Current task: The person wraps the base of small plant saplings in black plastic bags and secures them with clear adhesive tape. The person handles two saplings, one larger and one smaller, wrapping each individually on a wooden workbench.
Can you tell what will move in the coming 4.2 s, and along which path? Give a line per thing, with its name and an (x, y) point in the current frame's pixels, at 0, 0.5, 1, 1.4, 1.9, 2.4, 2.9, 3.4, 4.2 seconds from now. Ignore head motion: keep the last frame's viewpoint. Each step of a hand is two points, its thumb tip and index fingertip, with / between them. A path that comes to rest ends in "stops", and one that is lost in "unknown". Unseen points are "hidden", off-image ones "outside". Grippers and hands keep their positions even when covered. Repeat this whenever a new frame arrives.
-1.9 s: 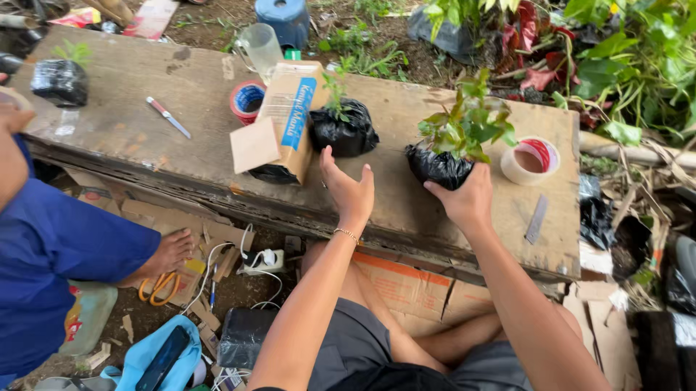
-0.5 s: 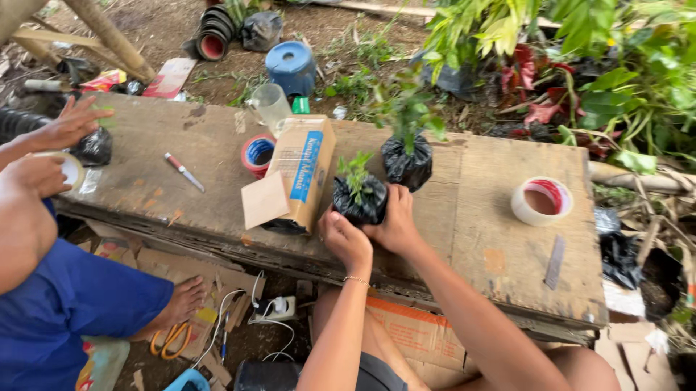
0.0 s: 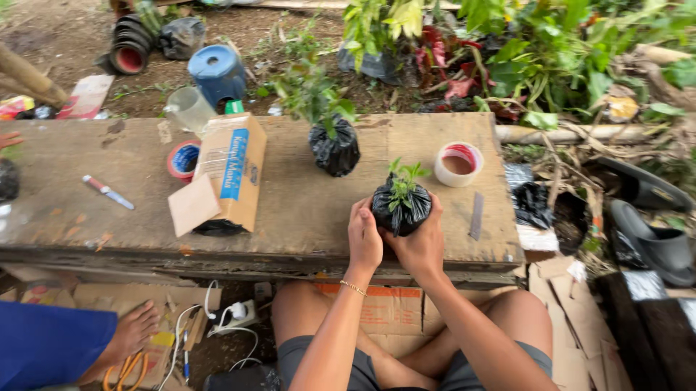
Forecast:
smaller sapling in black plastic bag: (401, 204) (427, 214) (424, 219) (421, 221) (426, 222) (421, 222) (422, 221) (428, 216) (418, 213)
left hand: (368, 209)/(379, 198) (406, 207)/(396, 179) (427, 236)/(404, 184) (427, 242)/(410, 192) (427, 238)/(409, 188) (422, 235)/(411, 190) (432, 242)/(410, 188) (399, 209)/(400, 203) (405, 223)/(397, 200)
right hand: (383, 230)/(432, 193) (443, 232)/(463, 192) (433, 236)/(451, 198) (448, 230)/(444, 200) (451, 207)/(426, 195) (432, 226)/(425, 195) (426, 227)/(426, 193) (459, 216)/(471, 206) (431, 224)/(434, 211)

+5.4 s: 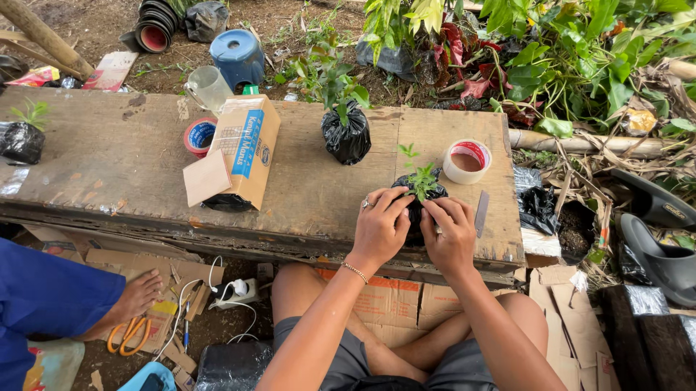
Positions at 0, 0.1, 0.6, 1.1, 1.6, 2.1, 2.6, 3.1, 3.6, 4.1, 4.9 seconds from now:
clear tape roll with red and white core: (467, 162) (467, 162) (467, 162) (478, 169) (466, 243) (436, 258) (440, 262) (446, 248) (461, 250) (476, 241) (482, 216)
left hand: (404, 212)/(410, 197) (406, 208)/(409, 193) (418, 213)/(405, 186) (431, 228)/(401, 183) (410, 242)/(427, 254) (408, 257)/(409, 264) (409, 245)/(406, 249) (404, 229)/(397, 237) (398, 235)/(392, 243) (384, 224)/(383, 230) (394, 194)/(388, 202)
right hand: (426, 212)/(425, 202) (427, 212)/(426, 198) (470, 193)/(476, 170) (473, 195)/(481, 182) (459, 269)/(454, 263) (434, 296)/(454, 288) (448, 300)/(451, 254) (448, 242)/(451, 235) (449, 242)/(466, 245) (459, 239)/(475, 234) (459, 204)/(484, 211)

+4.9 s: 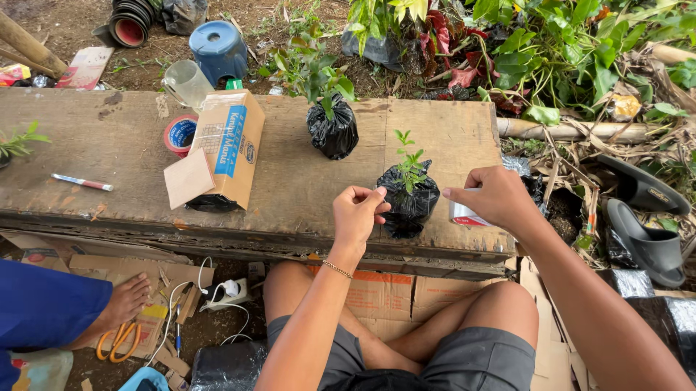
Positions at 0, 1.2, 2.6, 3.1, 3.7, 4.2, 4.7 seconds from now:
clear tape roll with red and white core: (470, 207) (463, 209) (455, 214) (419, 238) (403, 255) (407, 277) (406, 286)
left hand: (381, 188)/(376, 196) (380, 185)/(374, 198) (367, 185)/(348, 172) (411, 196)/(387, 151) (413, 228)/(416, 169) (415, 227)/(414, 159) (394, 225)/(355, 184)
right hand: (447, 196)/(473, 201) (439, 196)/(465, 203) (433, 199)/(459, 205) (418, 230)/(419, 229) (396, 264)/(400, 259) (403, 258)/(399, 261) (409, 285)/(408, 276)

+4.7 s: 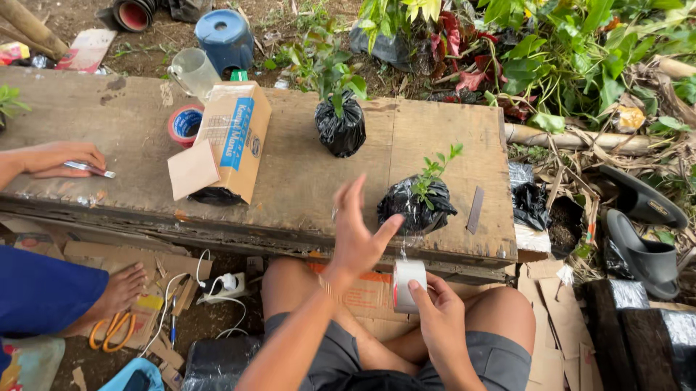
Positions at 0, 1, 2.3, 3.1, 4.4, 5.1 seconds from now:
smaller sapling in black plastic bag: (416, 204) (416, 204) (416, 204) (416, 204) (408, 206) (403, 210)
clear tape roll with red and white core: (410, 286) (409, 284) (411, 287) (409, 284) (378, 307) (364, 307)
thin grey metal cutter blade: (475, 210) (485, 207) hidden (451, 232) (463, 231) (463, 231)
left hand: (401, 224)/(362, 181) (405, 262)/(419, 244) (412, 249)/(431, 257) (410, 249)/(428, 253) (388, 279)/(401, 287) (365, 276)/(381, 280)
right hand: (413, 284)/(412, 275) (486, 207)/(512, 203) (436, 245)/(420, 233) (467, 228)/(469, 214) (388, 237)/(438, 177) (376, 227)/(451, 202)

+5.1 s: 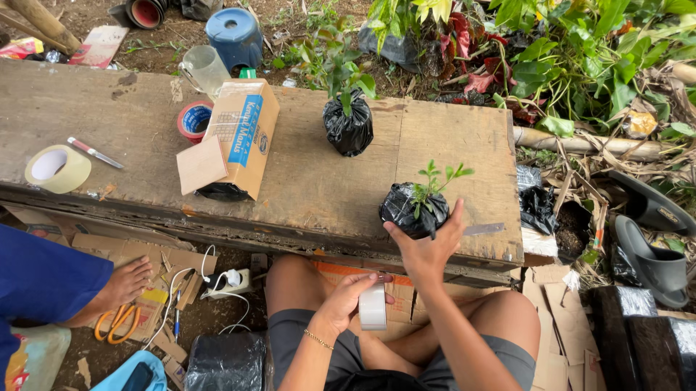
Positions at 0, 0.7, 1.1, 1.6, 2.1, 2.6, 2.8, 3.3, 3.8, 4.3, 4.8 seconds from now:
clear tape roll with red and white core: (372, 305) (377, 300) (377, 299) (374, 300) (377, 305) (375, 304) (375, 303) (397, 312) (407, 300) (405, 287) (439, 269)
left hand: (374, 274)/(390, 279) (366, 274)/(380, 271) (365, 273)/(379, 269) (363, 275)/(375, 268) (367, 279)/(378, 273) (366, 280)/(378, 273) (366, 279)/(378, 273) (390, 290)/(400, 276) (392, 293)/(393, 269) (379, 265)/(377, 263) (380, 252)/(378, 254)
right hand: (387, 225)/(464, 203) (391, 226)/(408, 211) (412, 229)/(416, 219) (414, 230)/(415, 215) (416, 230)/(424, 212) (418, 233)/(417, 208) (417, 233)/(414, 209) (421, 239)/(431, 201) (397, 319)/(407, 279) (413, 306)/(414, 273) (417, 269)/(441, 271)

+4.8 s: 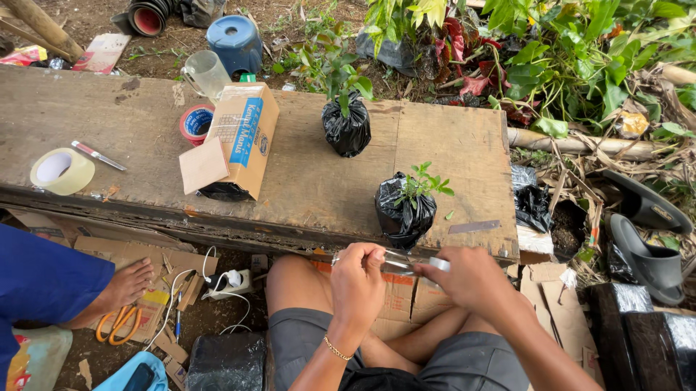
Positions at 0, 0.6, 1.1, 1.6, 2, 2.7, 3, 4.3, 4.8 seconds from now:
clear tape roll with red and white core: (437, 268) (454, 231) (461, 226) (460, 224) (457, 230) (455, 240) (456, 244) (448, 219) (445, 222)
left hand: (379, 251)/(378, 253) (384, 217)/(384, 228) (395, 211)/(386, 222) (397, 215)/(387, 226) (394, 216)/(385, 226) (395, 213)/(387, 224) (395, 213)/(387, 224) (404, 220)/(390, 225) (392, 214)/(386, 214)
right hand: (416, 268)/(439, 270) (450, 217)/(447, 202) (444, 206)/(453, 207) (444, 207)/(452, 206) (445, 218)/(435, 201) (443, 225)/(421, 213) (444, 222)/(425, 205) (435, 221)/(454, 212) (432, 218)/(430, 205)

